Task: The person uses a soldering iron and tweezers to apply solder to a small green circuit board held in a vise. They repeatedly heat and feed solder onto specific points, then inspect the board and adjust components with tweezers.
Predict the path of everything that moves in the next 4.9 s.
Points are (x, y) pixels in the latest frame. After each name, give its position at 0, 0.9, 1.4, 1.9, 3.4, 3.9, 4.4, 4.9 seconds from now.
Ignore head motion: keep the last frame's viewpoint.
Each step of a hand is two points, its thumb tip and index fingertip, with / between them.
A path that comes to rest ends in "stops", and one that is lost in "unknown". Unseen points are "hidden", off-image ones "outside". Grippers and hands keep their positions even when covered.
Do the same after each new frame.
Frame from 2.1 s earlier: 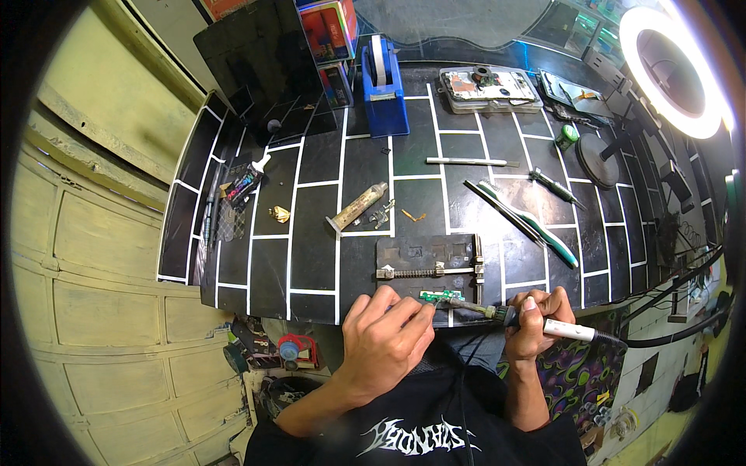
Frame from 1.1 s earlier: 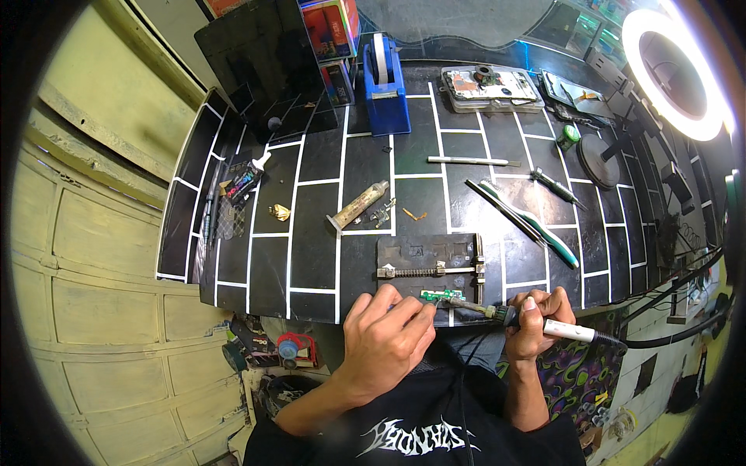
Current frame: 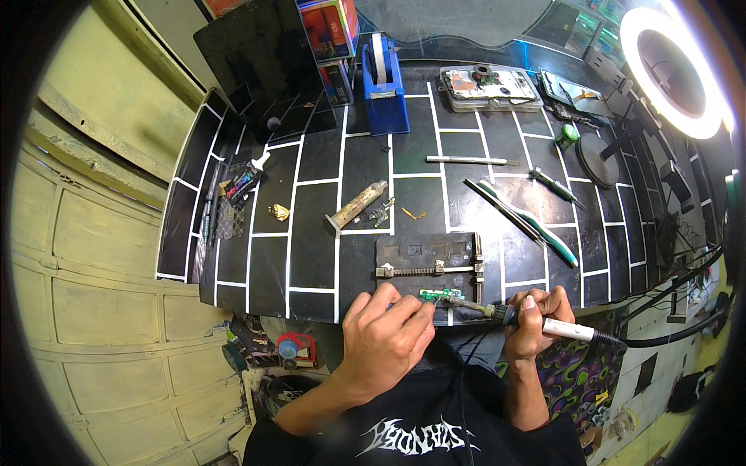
soldering iron with white handle: (525, 320) (535, 317) (536, 314) (536, 314) (528, 303) (516, 297) stops
left hand: (424, 325)/(432, 309) (443, 319)/(445, 310) (445, 318)/(447, 308) unknown
right hand: (529, 295)/(537, 320) (537, 293)/(548, 317) (538, 294)/(549, 313) (537, 294)/(550, 312) (534, 277)/(544, 301) (518, 274)/(530, 296) stops

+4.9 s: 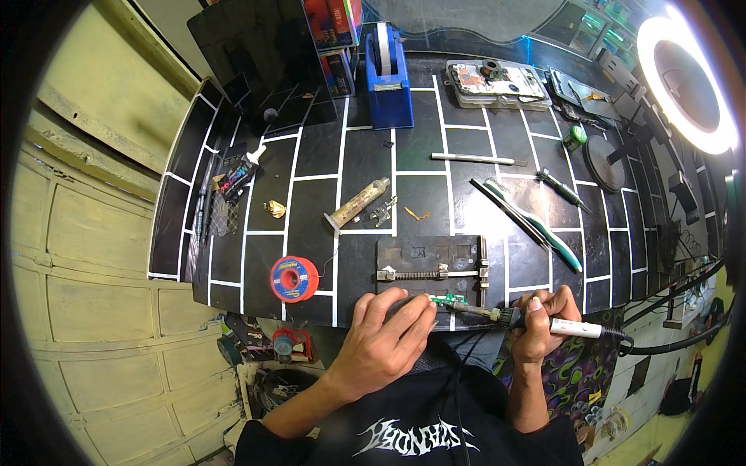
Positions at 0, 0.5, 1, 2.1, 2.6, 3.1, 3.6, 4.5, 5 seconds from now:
soldering iron with white handle: (529, 322) (529, 321) (530, 325) (528, 327) (529, 329) (529, 328) (528, 328) (528, 327) (550, 334)
left hand: (419, 332)/(431, 309) (420, 330)/(430, 310) (421, 334)/(433, 312) (420, 338)/(430, 311) (422, 338)/(432, 311) (420, 338)/(430, 311) (413, 339)/(430, 314) (418, 338)/(428, 312) (413, 349)/(433, 325)
right hand: (533, 298)/(542, 320) (533, 298)/(541, 320) (534, 301)/(544, 324) (533, 303)/(542, 326) (535, 303)/(543, 326) (535, 303)/(543, 326) (533, 305)/(542, 328) (534, 304)/(542, 326) (567, 314)/(569, 332)

